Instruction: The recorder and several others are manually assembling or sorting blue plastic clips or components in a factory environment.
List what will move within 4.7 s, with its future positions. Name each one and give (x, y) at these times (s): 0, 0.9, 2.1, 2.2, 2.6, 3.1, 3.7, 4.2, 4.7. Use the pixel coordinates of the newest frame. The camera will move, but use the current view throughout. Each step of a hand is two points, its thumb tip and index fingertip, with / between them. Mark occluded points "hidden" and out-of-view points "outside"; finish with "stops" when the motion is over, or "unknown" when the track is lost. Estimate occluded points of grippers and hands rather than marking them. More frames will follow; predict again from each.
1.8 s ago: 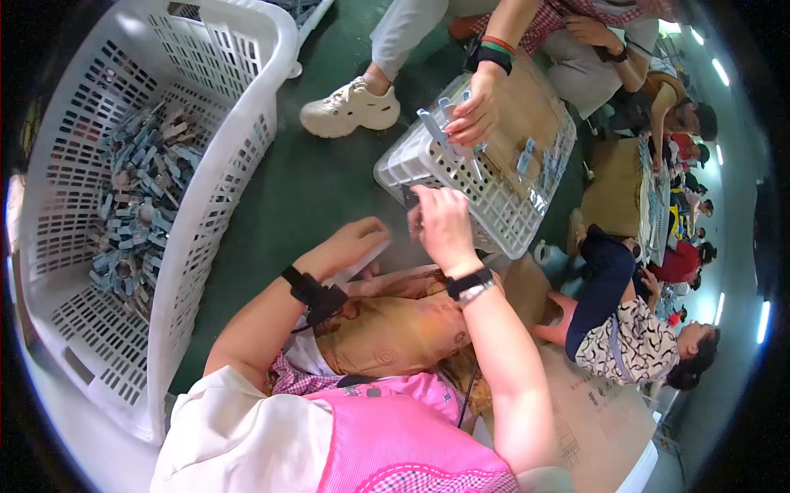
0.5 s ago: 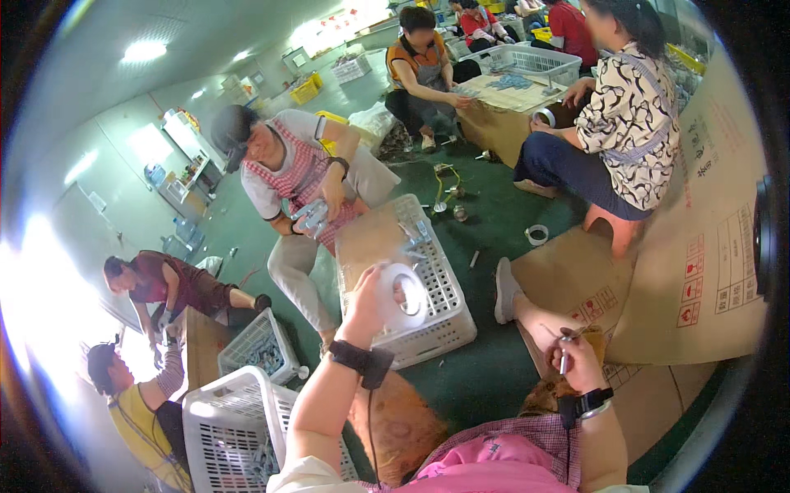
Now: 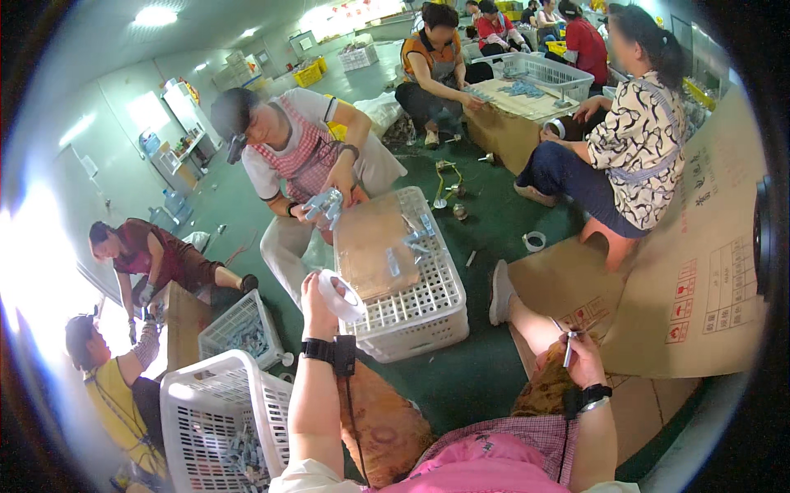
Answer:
roll of clear tape: (341, 296) (332, 309) (325, 314) stops
small metal tape cutter: (569, 345) (574, 335) (581, 319) stops
left hand: (317, 276)/(320, 273) (312, 286)/(313, 282) (304, 293)/(303, 288) stops
right hand: (573, 339)/(572, 330) (576, 333)/(574, 326) (585, 314)/(582, 308) stops

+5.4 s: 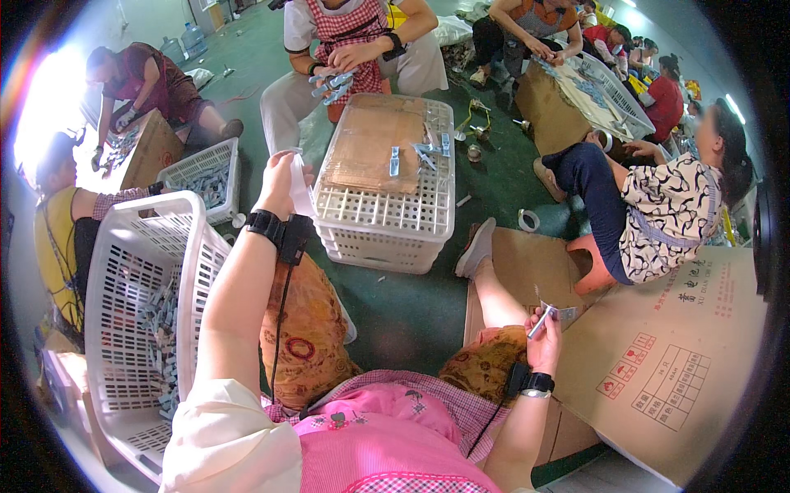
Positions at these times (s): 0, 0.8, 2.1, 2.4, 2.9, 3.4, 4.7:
roll of clear tape: (300, 185) (299, 185) (301, 185) (302, 185) (301, 186) (303, 189) (267, 197)
left hand: (291, 154)/(292, 151) (292, 154)/(292, 150) (296, 154)/(295, 150) (296, 154)/(295, 151) (295, 156)/(296, 151) (298, 154)/(296, 151) (218, 212)/(279, 213)

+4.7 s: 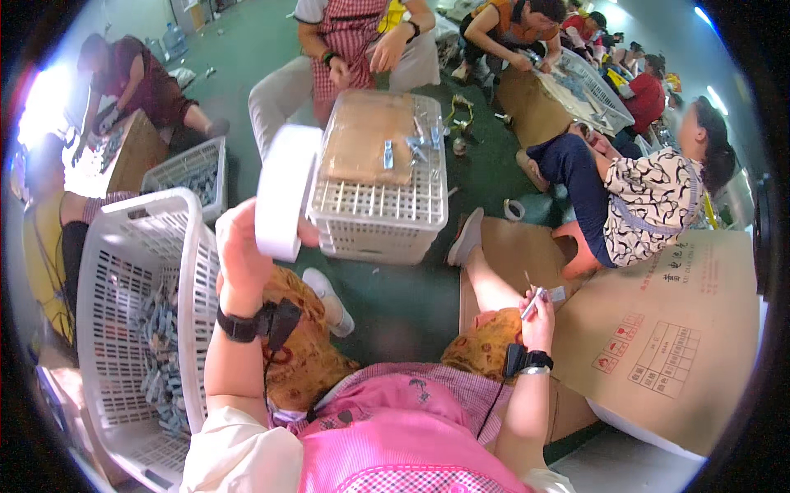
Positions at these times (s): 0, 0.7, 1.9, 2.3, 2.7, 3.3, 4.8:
roll of clear tape: (286, 192) (299, 241) (306, 272) (316, 267) (322, 250) (327, 255) (318, 249)
left hand: (236, 208)/(296, 208) (272, 211)/(295, 216) (300, 249)/(313, 269) (312, 246)/(320, 269) (312, 227)/(324, 247) (326, 227)/(314, 224) (325, 230)/(321, 226)

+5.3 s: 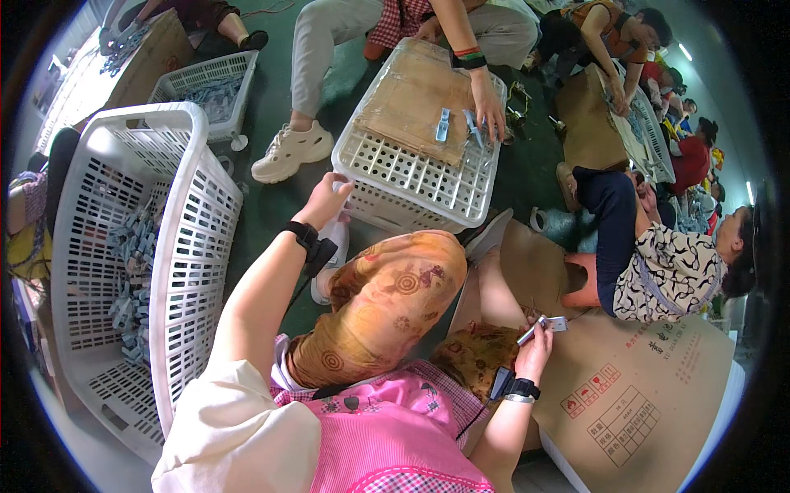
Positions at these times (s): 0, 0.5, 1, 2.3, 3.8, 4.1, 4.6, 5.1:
small metal tape cutter: (539, 325) (540, 326) (536, 327) (528, 331) (530, 327) (521, 315) (511, 308) (487, 300)
left hand: (354, 185)/(347, 183) (352, 178)/(335, 175) (356, 173)/(332, 169) (359, 171)/(329, 165) (345, 277)/(339, 264) (310, 286)/(307, 284) (208, 237)/(182, 208) (264, 319)/(266, 314)
right hand: (539, 323)/(543, 316) (538, 323)/(544, 313) (533, 325)/(547, 314) (528, 329)/(538, 319) (530, 326)/(539, 316) (522, 315)/(534, 301) (507, 310)/(513, 300) (481, 310)/(483, 303)

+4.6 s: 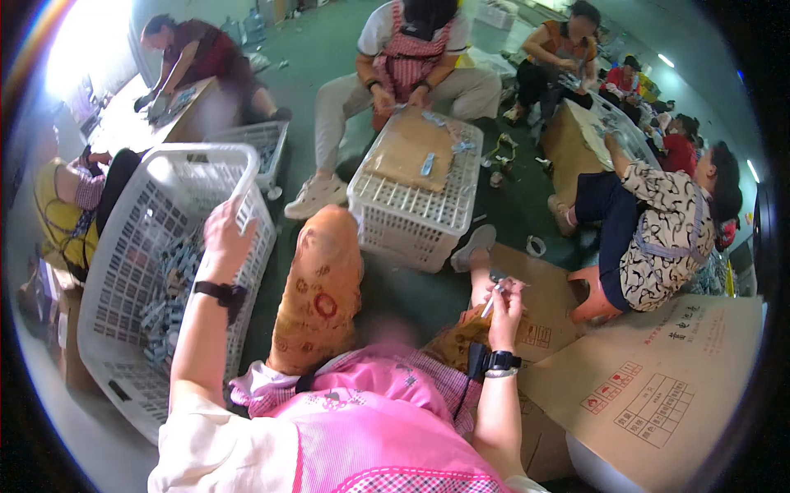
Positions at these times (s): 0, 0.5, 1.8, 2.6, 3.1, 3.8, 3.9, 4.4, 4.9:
small metal tape cutter: (499, 288) (469, 274) (469, 282) (486, 299) (409, 312) (401, 316) (408, 316) (402, 312) (397, 305)
left hand: (251, 228)/(236, 205) (285, 347)/(287, 344) (314, 303)/(307, 302) (252, 203)/(241, 180) (253, 198)/(243, 196) (247, 196)/(238, 197) (253, 195)/(245, 195) (246, 190)/(241, 190) (246, 189)/(242, 190)
right hand: (495, 290)/(499, 282) (465, 283)/(466, 278) (467, 290)/(467, 286) (487, 297)/(491, 291) (407, 319)/(409, 315) (403, 326)/(407, 322) (409, 323)/(414, 320) (403, 320)/(408, 316) (398, 313)/(399, 310)

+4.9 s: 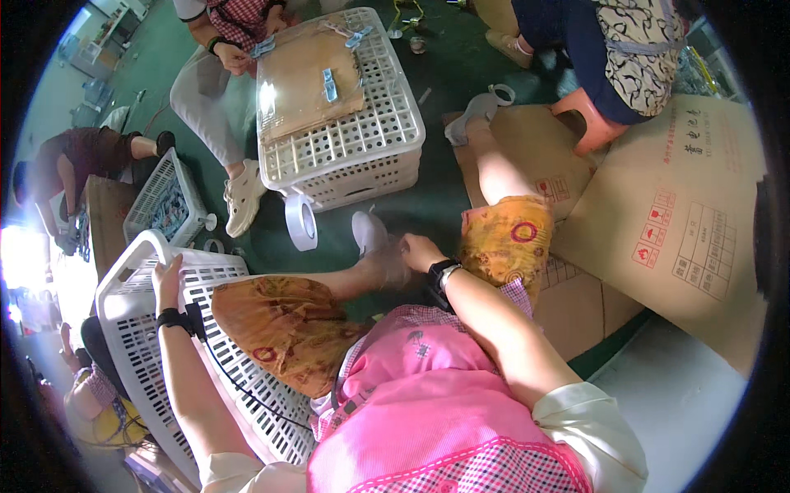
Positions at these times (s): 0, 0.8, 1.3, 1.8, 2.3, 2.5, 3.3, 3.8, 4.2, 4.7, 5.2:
small metal tape cutter: (397, 244) (392, 252) (392, 251) (393, 251) (393, 249) (398, 251) (412, 233) (338, 152) (306, 169) (326, 180) (369, 143)
left hand: (178, 257)/(176, 258) (178, 257)/(171, 268) (180, 257)/(169, 266) (180, 257)/(171, 266) (181, 254)/(171, 262) (180, 254)/(171, 262) (184, 247)/(177, 255) (184, 250)/(172, 255) (246, 212)/(234, 194) (264, 224)/(255, 206) (270, 232)/(259, 220)
right hand: (403, 253)/(402, 248) (400, 258)/(398, 251) (402, 259)/(402, 250) (403, 259)/(403, 250) (402, 260)/(402, 252) (406, 257)/(406, 250) (413, 243)/(413, 235) (339, 161)/(330, 155) (320, 185)/(309, 178) (339, 193)/(330, 190) (373, 152)/(361, 141)

